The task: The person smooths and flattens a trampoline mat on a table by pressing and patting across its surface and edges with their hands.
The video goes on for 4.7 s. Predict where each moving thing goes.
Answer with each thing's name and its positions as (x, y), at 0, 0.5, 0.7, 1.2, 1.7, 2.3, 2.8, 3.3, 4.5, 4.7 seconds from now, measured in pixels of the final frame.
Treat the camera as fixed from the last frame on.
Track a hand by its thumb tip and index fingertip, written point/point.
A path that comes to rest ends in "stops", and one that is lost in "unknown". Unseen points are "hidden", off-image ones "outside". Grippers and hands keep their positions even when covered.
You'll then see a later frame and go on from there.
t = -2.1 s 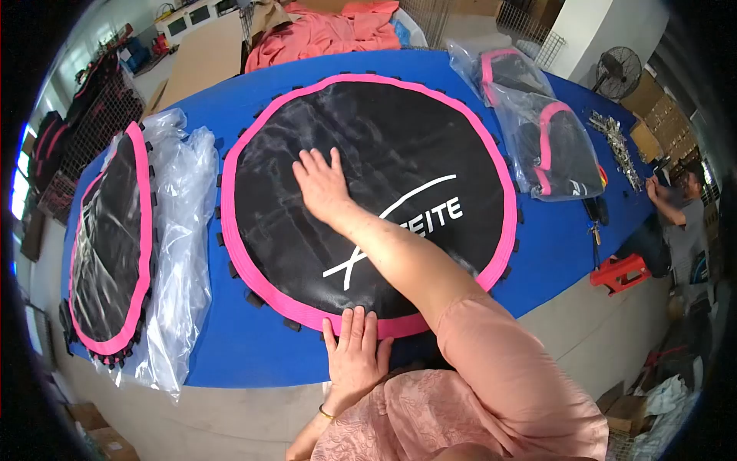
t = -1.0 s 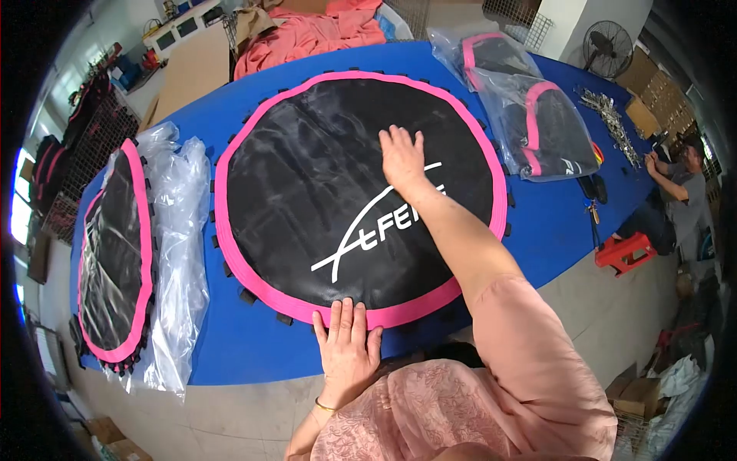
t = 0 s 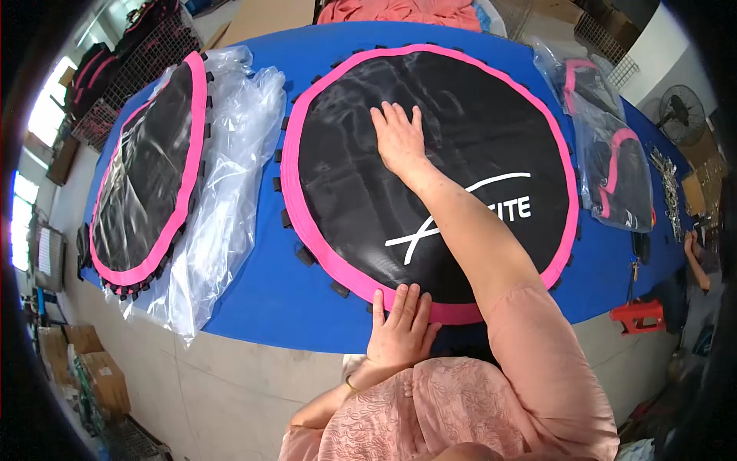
round black trampoline mat with pink rim and white logo: (428, 167) (428, 167) (428, 167) (428, 167) (458, 159) (451, 162) stops
left hand: (435, 325)/(426, 296) (430, 329)/(424, 301) (427, 328)/(423, 300) (433, 324)/(424, 295) (385, 277)/(383, 251) (404, 279)/(380, 249) (400, 282)/(396, 256) (402, 299)/(392, 275) stops
right hand: (384, 133)/(375, 107) (300, 158)/(297, 138) (304, 169)/(300, 146) (434, 141)/(434, 123) (507, 183)/(504, 156) (491, 154)/(482, 127) (473, 213)/(462, 187) (386, 237)/(363, 213) (556, 157)/(556, 138) (543, 174)/(540, 149)

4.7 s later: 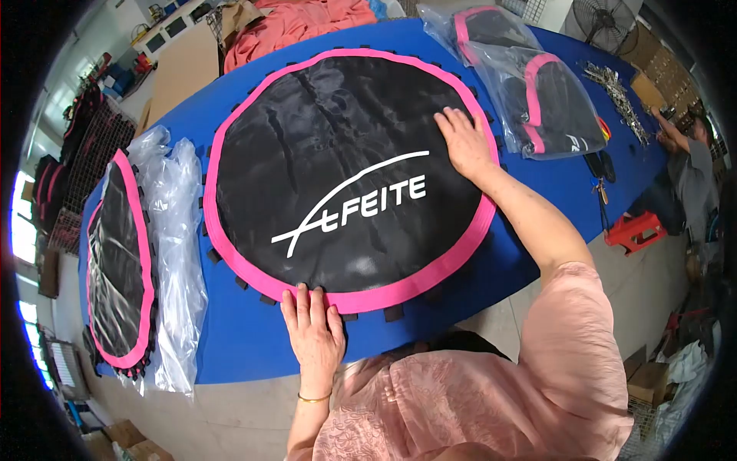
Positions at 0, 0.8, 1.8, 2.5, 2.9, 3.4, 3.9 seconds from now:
right hand: (453, 137)/(440, 114) (386, 189)/(361, 165) (295, 238)/(275, 219) (385, 181)/(362, 160) unknown

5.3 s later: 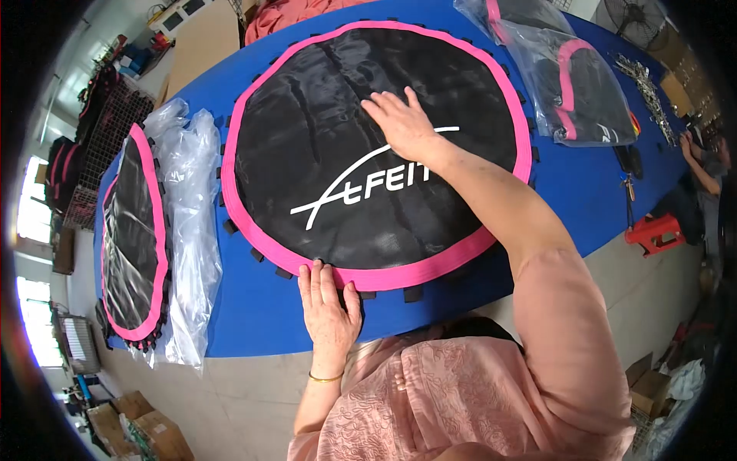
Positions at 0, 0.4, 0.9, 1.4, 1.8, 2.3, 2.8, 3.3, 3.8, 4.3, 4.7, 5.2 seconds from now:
right hand: (391, 124)/(366, 102) (406, 180)/(378, 162) (393, 148)/(362, 128) (355, 130)/(336, 112) (459, 96)/(451, 74) (414, 79)/(410, 63) (421, 80)/(416, 64) (443, 82)/(439, 62) (299, 127)/(291, 110) (337, 101)/(330, 85) unknown

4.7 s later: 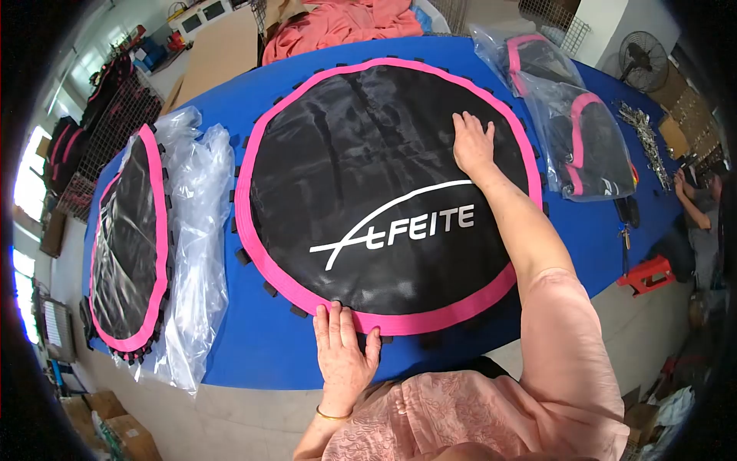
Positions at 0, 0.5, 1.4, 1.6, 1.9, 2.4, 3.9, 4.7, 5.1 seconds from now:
small black ring: (336, 305) (336, 305) (336, 305) (336, 305) (336, 305) (336, 305) (375, 326) (425, 302) (435, 302)

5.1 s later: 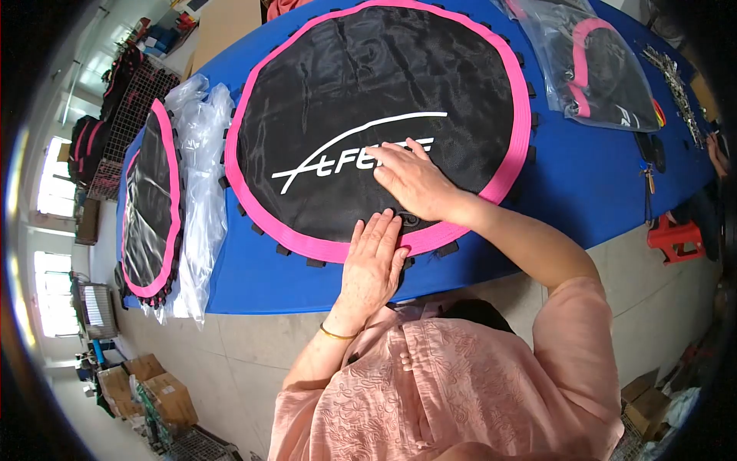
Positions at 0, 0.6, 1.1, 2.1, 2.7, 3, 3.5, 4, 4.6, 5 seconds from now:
small black ring: (404, 219) (398, 191) (404, 213) (324, 187) (260, 182) (275, 205) (312, 219) (313, 218) (314, 218) (297, 202)
left hand: (406, 250)/(398, 219) (418, 225)/(400, 191) (427, 246)/(404, 211) (349, 206)/(324, 184) (266, 194)/(258, 179) (274, 232)/(275, 199) (305, 259)/(312, 215) (307, 261)/(312, 216) (310, 259)/(314, 215) (297, 238)/(298, 198)
right hand: (379, 173)/(371, 148) (436, 113)/(429, 94) (444, 106)/(441, 82) (444, 108)/(439, 86) (444, 107)/(438, 85) (443, 107)/(438, 85) (483, 87)/(491, 125) unknown

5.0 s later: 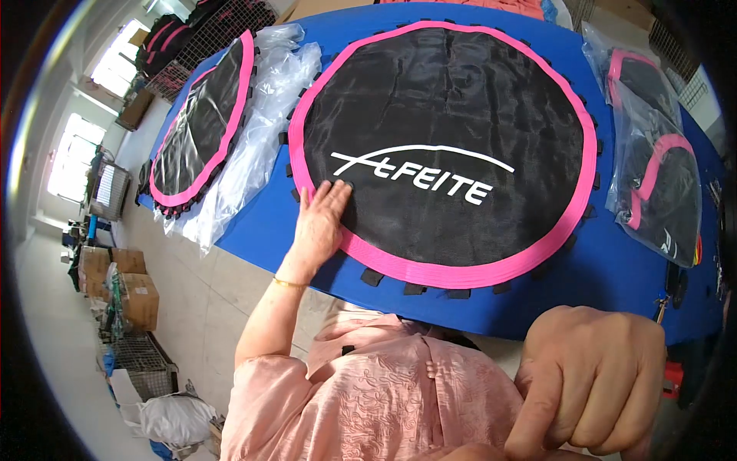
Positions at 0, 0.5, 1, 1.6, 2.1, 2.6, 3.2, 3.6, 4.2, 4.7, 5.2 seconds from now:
small black ring: (344, 188) (313, 131) (317, 136) (346, 187) (453, 241) (418, 234) (435, 251) (405, 201) (448, 206) (473, 257) (427, 228)
left hand: (330, 220)/(347, 185) (308, 151)/(316, 124) (312, 158)/(318, 129) (326, 220)/(349, 187) (429, 267)/(453, 240) (392, 261)/(422, 232) (408, 280)/(438, 249) (387, 232)/(410, 200) (425, 235)/(451, 206) (448, 282)/(476, 256) (403, 253)/(430, 226)

